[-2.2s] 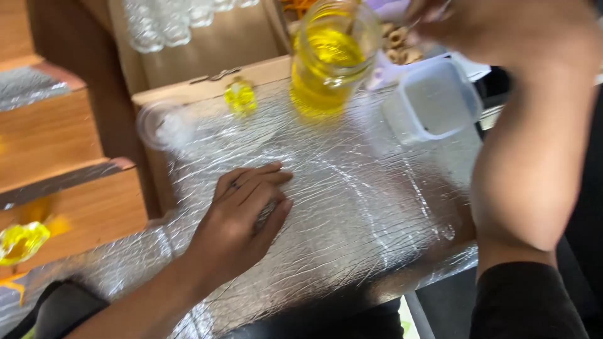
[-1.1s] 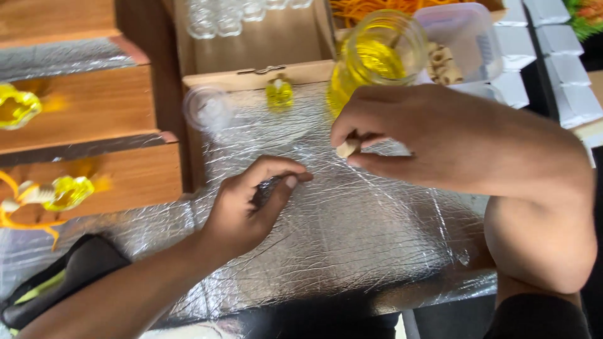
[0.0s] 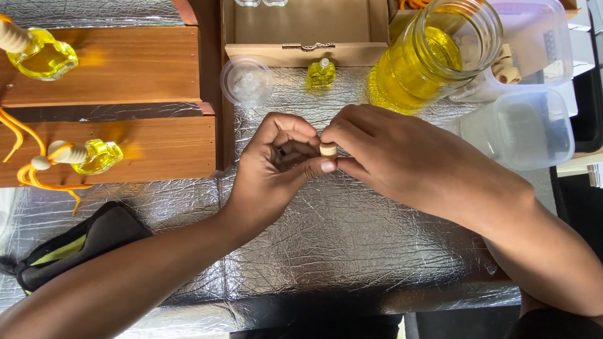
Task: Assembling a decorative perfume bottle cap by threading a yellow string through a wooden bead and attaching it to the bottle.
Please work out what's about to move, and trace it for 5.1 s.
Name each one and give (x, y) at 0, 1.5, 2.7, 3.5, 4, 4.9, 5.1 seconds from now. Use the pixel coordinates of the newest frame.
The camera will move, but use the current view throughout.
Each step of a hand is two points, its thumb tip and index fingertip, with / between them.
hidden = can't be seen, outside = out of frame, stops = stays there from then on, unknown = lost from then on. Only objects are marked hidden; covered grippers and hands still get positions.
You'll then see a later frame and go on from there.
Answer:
ribbed wooden bead cap: (328, 149) (332, 135) (334, 147) (336, 148) (334, 144) (311, 138) (308, 138)
orange-yellow string: hidden hidden outside outside outside (340, 156) (340, 156)
left hand: (333, 168)/(314, 137) (324, 145)/(331, 134) (337, 157)/(324, 152) (340, 159)/(331, 152) (337, 152)/(331, 141) (312, 141)/(308, 116) (312, 140)/(309, 115)
right hand: (337, 173)/(330, 149) (374, 164)/(336, 116) outside outside unknown

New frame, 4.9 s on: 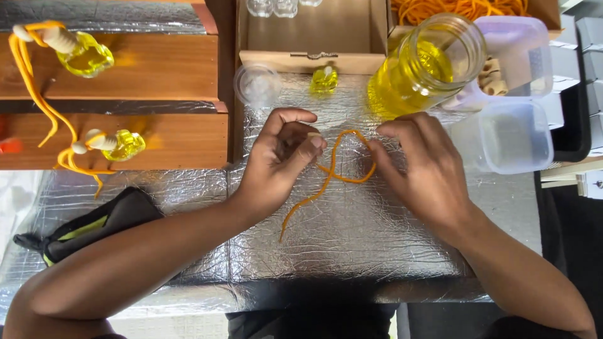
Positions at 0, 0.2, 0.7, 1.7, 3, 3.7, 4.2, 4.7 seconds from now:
ribbed wooden bead cap: (315, 137) (313, 137) (313, 136) (322, 139) (339, 166) (339, 170) (336, 158) (333, 158)
orange-yellow string: (345, 155) (345, 155) (350, 151) (371, 147) (373, 144) (367, 141) (367, 155) (362, 152)
left hand: (316, 140)/(313, 117) (316, 139)/(314, 116) (310, 135)/(312, 118) (317, 141)/(331, 128) (344, 188)/(338, 161) (346, 192)/(336, 167) (340, 176)/(335, 153) (336, 172)/(331, 155)
right hand: (372, 144)/(377, 130) (341, 186)/(334, 179) (332, 204)/(344, 205) (355, 163)/(357, 153) (350, 170)/(357, 153) (347, 169)/(344, 160) (350, 165)/(350, 148) (337, 180)/(345, 153)

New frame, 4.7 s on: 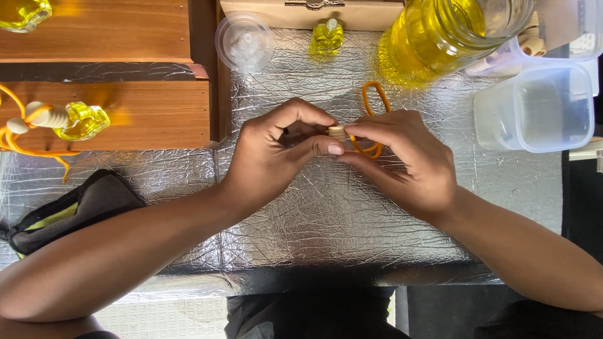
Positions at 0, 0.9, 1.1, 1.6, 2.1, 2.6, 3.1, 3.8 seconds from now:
ribbed wooden bead cap: (336, 134) (350, 132) (349, 133) (348, 137) (346, 137) (348, 143) (361, 127) (352, 137)
orange-yellow string: (373, 127) (378, 116) (377, 117) (371, 138) (369, 134) (366, 140) (378, 125) (370, 133)
left hand: (340, 151)/(335, 131) (324, 129)/(334, 117) (336, 139)/(339, 132) (329, 134)/(326, 132) (335, 130)/(336, 126) (340, 139)/(336, 140) (324, 119)/(324, 121) (341, 140)/(342, 137)
right hand: (341, 161)/(351, 128) (354, 143)/(358, 121) (354, 145)/(356, 123) (353, 147)/(357, 127) (351, 147)/(355, 127) (345, 151)/(352, 131) (359, 134)/(368, 111) (349, 148)/(355, 123)

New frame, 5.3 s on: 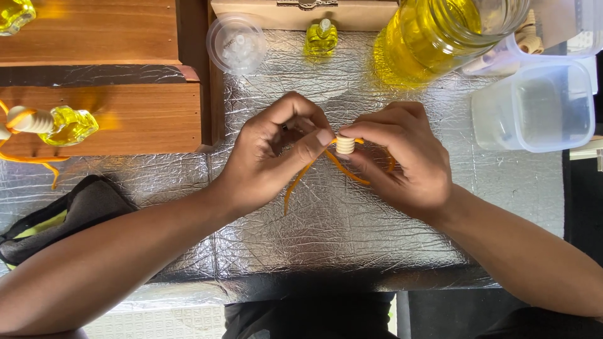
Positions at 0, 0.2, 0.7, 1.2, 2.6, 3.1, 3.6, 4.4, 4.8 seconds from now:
ribbed wooden bead cap: (345, 144) (351, 139) (345, 146) (369, 121) (370, 149) (394, 101) (347, 136) stops
orange-yellow string: (359, 141) (363, 136) (359, 142) (380, 118) (352, 157) (364, 146) (332, 141) stops
left hand: (328, 139)/(325, 137) (329, 141)/(328, 142) (330, 147)/(328, 145) (319, 152)/(321, 151) (344, 182)/(363, 175) (352, 209)/(358, 215) (324, 132)/(332, 127) (328, 146)/(330, 147) (328, 145)/(330, 144)
right hand: (343, 153)/(350, 129) (348, 150)/(353, 126) (345, 152)/(350, 130) (364, 131)/(376, 107) (354, 162)/(374, 140) (378, 114)/(408, 91) (340, 151)/(352, 124) stops

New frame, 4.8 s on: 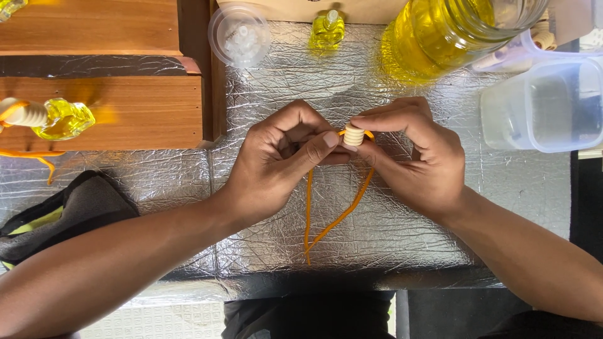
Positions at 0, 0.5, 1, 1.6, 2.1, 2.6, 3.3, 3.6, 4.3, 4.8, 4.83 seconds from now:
ribbed wooden bead cap: (353, 136) (348, 163) (356, 156) (355, 144) (358, 128) (360, 127) (375, 103) (376, 96) (350, 130) stops
orange-yellow string: (341, 139) (330, 174) (340, 180) (334, 175) (354, 158) (353, 155) (361, 146) (360, 141) (359, 158) (365, 156) (365, 156)
left hand: (335, 144)/(336, 142) (339, 155)/(338, 148) (344, 161)/(343, 150) (344, 155)/(336, 146) (352, 170)/(338, 164) (353, 166)/(340, 161) (363, 197)/(365, 189) (360, 188)/(365, 183) (340, 137)/(338, 134) (334, 131)/(333, 130) (334, 132)/(333, 130)
right hand: (351, 147)/(360, 124) (338, 176)/(353, 147) (345, 170)/(360, 144) (344, 171)/(357, 136) (364, 134)/(372, 119) (370, 130)/(368, 114) (384, 105)/(385, 90) (386, 98)/(386, 86) (353, 143)/(352, 119) stops

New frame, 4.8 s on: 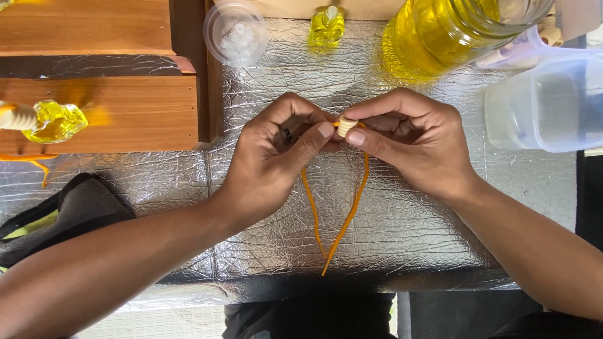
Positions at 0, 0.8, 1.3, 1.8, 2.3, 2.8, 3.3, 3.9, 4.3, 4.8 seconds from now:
ribbed wooden bead cap: (347, 126) (344, 162) (350, 155) (363, 132) (371, 100) (371, 99) (352, 137) (346, 136) stops
orange-yellow string: (364, 156) (328, 160) (336, 175) (344, 169) (359, 149) (361, 147) (365, 166) stops
left hand: (331, 132)/(330, 130) (325, 133)/(327, 137) (341, 155)/(323, 152) (345, 166)/(338, 155) (361, 195)/(379, 181) (363, 202)/(375, 196) (330, 138)/(317, 99) (335, 137)/(333, 138) stops
right hand: (353, 139)/(351, 114) (351, 178)/(350, 148) (356, 170)/(357, 148) (372, 143)/(369, 122) (374, 112)/(382, 89) (375, 108)/(380, 87) (359, 148)/(359, 122) (352, 148)/(353, 122) stops

